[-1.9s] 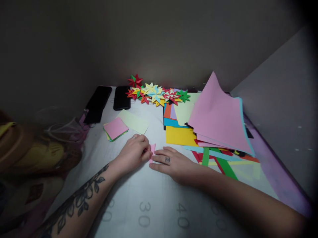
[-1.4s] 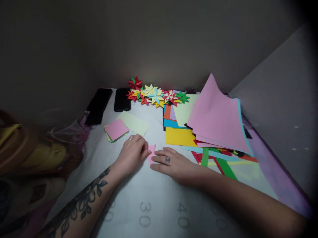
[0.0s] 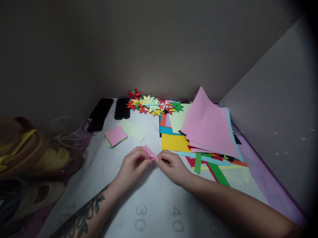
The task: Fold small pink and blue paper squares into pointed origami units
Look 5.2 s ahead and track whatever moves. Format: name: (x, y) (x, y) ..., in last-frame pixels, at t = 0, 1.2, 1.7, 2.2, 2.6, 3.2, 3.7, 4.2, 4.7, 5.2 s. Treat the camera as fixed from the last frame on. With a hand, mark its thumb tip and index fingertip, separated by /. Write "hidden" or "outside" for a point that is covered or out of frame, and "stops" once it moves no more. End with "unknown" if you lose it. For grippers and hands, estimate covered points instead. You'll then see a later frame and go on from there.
folded pink origami unit: (151, 154) (144, 157) (147, 158) (148, 168) (149, 171) (150, 162) (147, 159) (144, 164) (149, 160) (150, 168)
left hand: (150, 159)/(148, 162) (149, 158)/(142, 150) (137, 149)/(131, 141) (142, 166)/(146, 170) (145, 171)/(147, 174) (151, 164)/(146, 166) (151, 161)/(143, 161) (151, 163)/(152, 164) (148, 157)/(147, 159) (148, 164)/(151, 164)
right hand: (155, 160)/(160, 167) (156, 158)/(157, 162) (158, 159)/(160, 165) (158, 165)/(156, 162) (156, 171)/(154, 167) (157, 162)/(157, 165) (155, 162)/(154, 162) (156, 161)/(157, 163) (158, 162)/(156, 158) (159, 162)/(155, 161)

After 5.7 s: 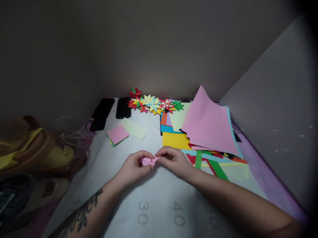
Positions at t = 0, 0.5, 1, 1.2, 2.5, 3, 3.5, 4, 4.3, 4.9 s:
folded pink origami unit: (150, 161) (149, 162) (150, 163) (150, 162) (149, 160) (147, 158) (147, 156) (150, 160) (154, 163) (155, 164)
left hand: (154, 168)/(155, 161) (151, 166)/(156, 161) (154, 167)/(156, 161) (155, 165)/(155, 162) (157, 165)/(151, 157) (155, 160)/(149, 156) (155, 159)/(147, 153) (158, 164)/(152, 160) stops
right hand: (158, 159)/(156, 158) (157, 160)/(159, 158) (160, 162)/(159, 160) (158, 162)/(158, 161) (156, 161)/(157, 158) (157, 158)/(159, 152) (156, 160)/(158, 154) (159, 159)/(157, 157) (159, 160)/(156, 156) (159, 157)/(160, 152)

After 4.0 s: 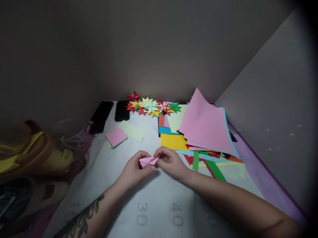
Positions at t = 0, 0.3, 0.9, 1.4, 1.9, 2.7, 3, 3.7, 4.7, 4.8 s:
folded pink origami unit: (149, 161) (152, 165) (153, 166) (150, 165) (147, 157) (151, 167) (151, 165) (152, 157) (153, 153) (153, 154)
left hand: (156, 166)/(150, 161) (154, 162)/(150, 163) (155, 164)/(150, 162) (153, 165)/(148, 161) (150, 160)/(144, 153) (146, 156)/(143, 152) (148, 163)/(150, 163) (144, 165)/(151, 159) (149, 159)/(146, 162) (149, 159)/(144, 160)
right hand: (157, 161)/(155, 158) (157, 161)/(154, 157) (157, 159)/(158, 153) (158, 158)/(161, 153) (154, 161)/(157, 156) (155, 160)/(157, 158) (157, 159)/(155, 160) (155, 158)/(155, 154) (155, 157)/(158, 157) (156, 156)/(159, 156)

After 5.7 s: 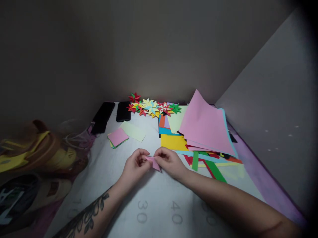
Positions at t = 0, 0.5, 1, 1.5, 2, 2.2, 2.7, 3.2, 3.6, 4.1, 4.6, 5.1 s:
folded pink origami unit: (154, 163) (148, 157) (152, 156) (156, 160) (153, 152) (153, 152) (152, 156) (150, 159) (153, 158) (154, 161) (154, 163) (155, 165)
left hand: (151, 162)/(149, 155) (147, 155)/(142, 150) (149, 155)/(148, 155) (152, 158)/(152, 157) (147, 153)/(146, 153) (147, 154)/(147, 154) (150, 158)/(151, 156) (148, 158)/(148, 152) (148, 156)/(150, 157) (152, 160)/(152, 159) (154, 162)/(154, 163) (155, 164)/(155, 165)
right hand: (156, 157)/(157, 158) (156, 160)/(158, 164) (157, 159)/(152, 150) (157, 154)/(154, 155) (157, 147)/(156, 152) (157, 149)/(156, 151) (154, 153)/(153, 152) (154, 156)/(156, 159) (158, 156)/(158, 159) (158, 157)/(156, 160) (158, 161)/(156, 163) (157, 163)/(157, 166)

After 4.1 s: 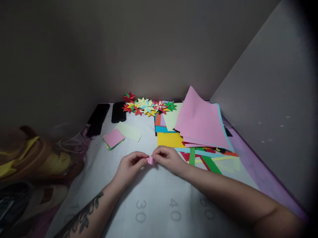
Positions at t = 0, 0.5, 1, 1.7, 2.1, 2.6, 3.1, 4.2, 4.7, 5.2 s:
left hand: (148, 160)/(148, 159) (150, 162)/(151, 163) (151, 164)/(152, 165) (147, 160)/(147, 164) (148, 159)/(148, 164) (153, 164)/(151, 159) (148, 158)/(148, 162) stops

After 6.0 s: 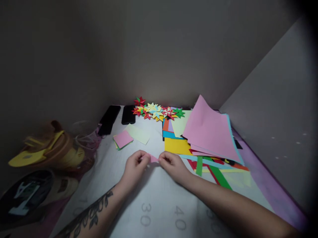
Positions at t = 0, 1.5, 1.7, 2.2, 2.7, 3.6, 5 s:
folded pink origami unit: (154, 159) (152, 160) (153, 164) (148, 137) (148, 135) (150, 133) (150, 133)
small pink paper square: (123, 139) (123, 139) (123, 139) (123, 139) (123, 139) (150, 156) (153, 154)
left hand: (150, 156)/(150, 161) (148, 155)/(148, 159) (148, 157)/(147, 161) (128, 145)/(129, 148) (122, 148)/(126, 149) (146, 155)/(142, 157) (147, 155)/(144, 153)
right hand: (160, 160)/(161, 164) (157, 163)/(161, 169) (159, 160)/(158, 158) (153, 133)/(151, 132) (149, 138)/(149, 136) (158, 163)/(154, 150) (158, 156)/(162, 158)

